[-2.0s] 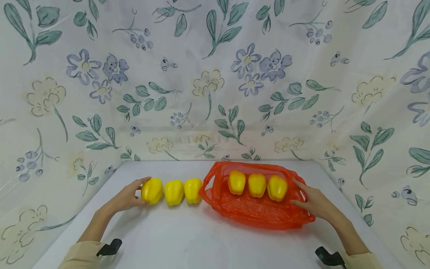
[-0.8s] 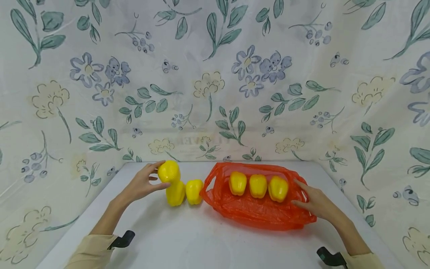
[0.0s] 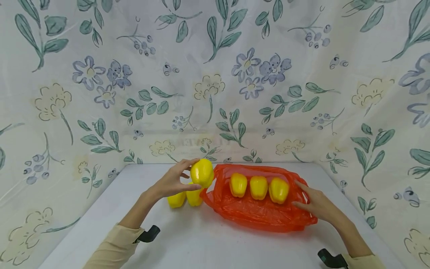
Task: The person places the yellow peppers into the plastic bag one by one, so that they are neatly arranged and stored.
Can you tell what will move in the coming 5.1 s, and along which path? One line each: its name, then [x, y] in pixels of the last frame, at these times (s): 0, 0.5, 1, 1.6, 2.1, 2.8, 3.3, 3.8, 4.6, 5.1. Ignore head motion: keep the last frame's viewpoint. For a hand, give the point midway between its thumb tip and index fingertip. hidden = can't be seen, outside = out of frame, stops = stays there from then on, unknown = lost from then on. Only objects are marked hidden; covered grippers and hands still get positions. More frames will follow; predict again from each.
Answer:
yellow bell pepper: [202, 173] [218, 178] [234, 185] [258, 191] [267, 198] [278, 205] [282, 208] stops
left hand: [196, 173] [212, 179] [229, 184] [253, 191] [263, 197] [274, 205] [278, 209] [275, 210] [230, 193] [189, 181]
right hand: [289, 194] [289, 194] [290, 194] [290, 193] [290, 194] [291, 193] [292, 195] [293, 194] [295, 186] [291, 190]

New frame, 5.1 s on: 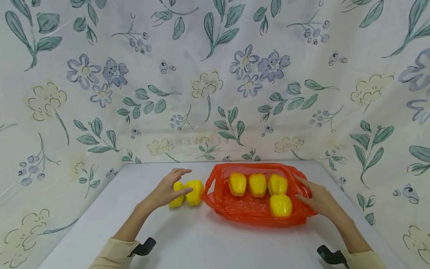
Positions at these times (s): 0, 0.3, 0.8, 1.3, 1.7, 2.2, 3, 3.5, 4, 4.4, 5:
yellow bell pepper: [176, 195] [176, 195] [175, 194] [175, 194] [176, 194] [176, 192] [172, 173] [186, 169] [202, 170] [215, 173] [234, 183]
left hand: [188, 181] [177, 184] [173, 190] [173, 192] [173, 192] [173, 190] [169, 173] [183, 170] [199, 169] [211, 173] [231, 182]

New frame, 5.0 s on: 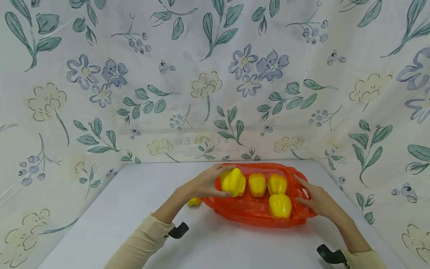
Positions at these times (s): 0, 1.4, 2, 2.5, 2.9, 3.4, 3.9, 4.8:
yellow bell pepper: [232, 182] [253, 198] [255, 203] stops
left hand: [230, 181] [251, 198] [253, 202] [255, 206] [253, 204] [220, 182] [194, 178] [194, 187]

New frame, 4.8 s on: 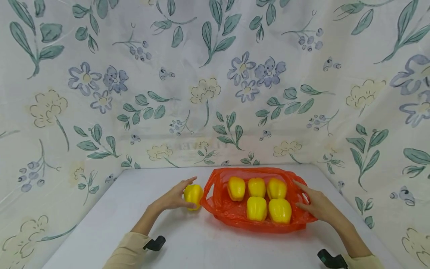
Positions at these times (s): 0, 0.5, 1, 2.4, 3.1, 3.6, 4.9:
yellow bell pepper: [193, 197] [193, 195] [194, 196] [197, 180] [217, 177] [229, 188] [237, 205]
left hand: [193, 192] [193, 195] [192, 196] [195, 180] [214, 178] [226, 188] [234, 205]

